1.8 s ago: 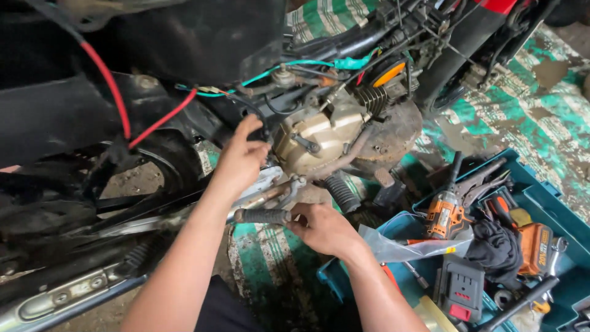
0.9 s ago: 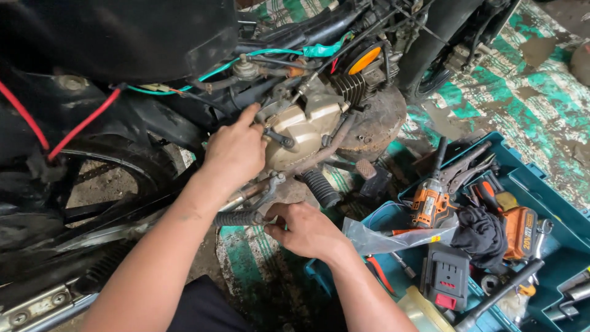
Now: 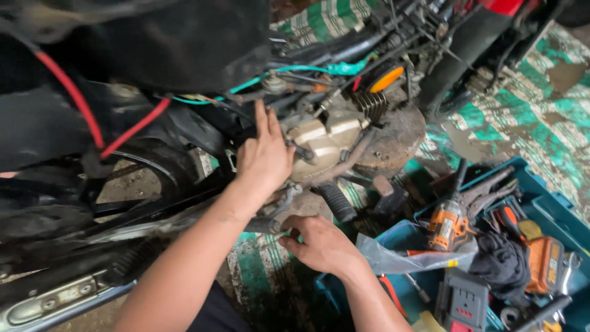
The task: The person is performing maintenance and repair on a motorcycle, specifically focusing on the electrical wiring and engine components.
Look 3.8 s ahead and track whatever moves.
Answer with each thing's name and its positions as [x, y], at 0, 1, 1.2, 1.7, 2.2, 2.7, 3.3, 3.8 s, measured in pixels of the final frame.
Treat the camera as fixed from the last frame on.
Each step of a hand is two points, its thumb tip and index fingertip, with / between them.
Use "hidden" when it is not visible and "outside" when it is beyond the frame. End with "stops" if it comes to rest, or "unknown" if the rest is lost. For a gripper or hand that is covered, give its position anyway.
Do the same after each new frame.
left hand: [292, 146]/[271, 108] [275, 123]/[271, 124] [272, 129]/[272, 123] [312, 110]/[322, 91] [313, 80]/[322, 68] [339, 107]/[312, 89] [389, 139]/[392, 104] [395, 113]/[395, 111]
right hand: [283, 239]/[283, 230] [286, 238]/[287, 227] [284, 239]/[286, 228] [286, 242]/[282, 230] [281, 242]/[292, 239] stops

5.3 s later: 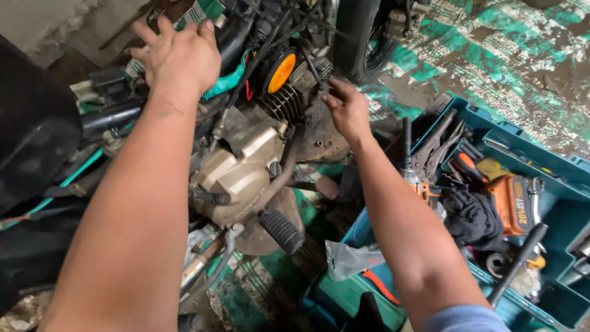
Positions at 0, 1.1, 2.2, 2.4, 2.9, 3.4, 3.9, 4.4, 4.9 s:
black spark plug cap with lead: [323, 89] [327, 88] [321, 93] [321, 82] [351, 86] [348, 104] [360, 75] [349, 78] [342, 61]
left hand: [203, 22]/[192, 24] [210, 18]/[199, 36] [202, 24]/[190, 27] [201, 21]/[182, 20] [205, 19]/[190, 25] [211, 26]/[189, 24] [208, 23]/[183, 24] [206, 19]/[191, 33] [206, 14]/[193, 41]
right hand: [324, 96]/[327, 81] [320, 89]/[332, 83] [325, 92]/[326, 83] [324, 86]/[325, 79] [357, 82]/[359, 69] [345, 89]/[334, 95] [355, 83]/[356, 74] [345, 83]/[346, 80] [342, 44]/[344, 55]

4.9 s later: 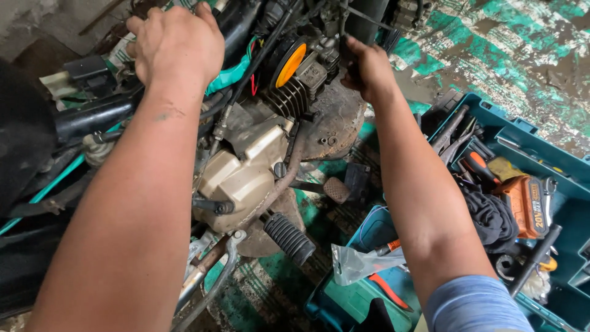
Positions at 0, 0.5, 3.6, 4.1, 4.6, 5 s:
black spark plug cap with lead: [348, 57] [344, 76] stops
long silver spark plug socket: outside outside outside outside outside [366, 96]
right hand: [350, 39]/[351, 51] [360, 61]/[356, 71] outside [583, 234]/outside outside [390, 86]/[389, 93]

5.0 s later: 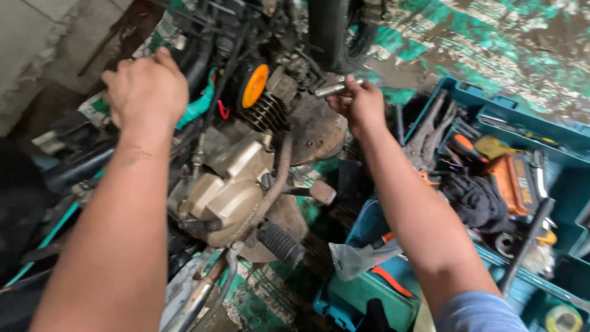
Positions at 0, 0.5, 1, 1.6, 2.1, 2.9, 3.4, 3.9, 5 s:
long silver spark plug socket: [334, 89] [303, 84] stops
orange and black handled screwdriver: [464, 147] [464, 147] [464, 147] [464, 147] [464, 147] [464, 147] [464, 147] [450, 135] outside
right hand: [351, 76]/[353, 82] [314, 72]/[310, 82] [307, 73]/[309, 91] [306, 76]/[310, 81] [308, 74]/[308, 80] outside [531, 221]/[537, 221] [454, 141]/[455, 141] outside

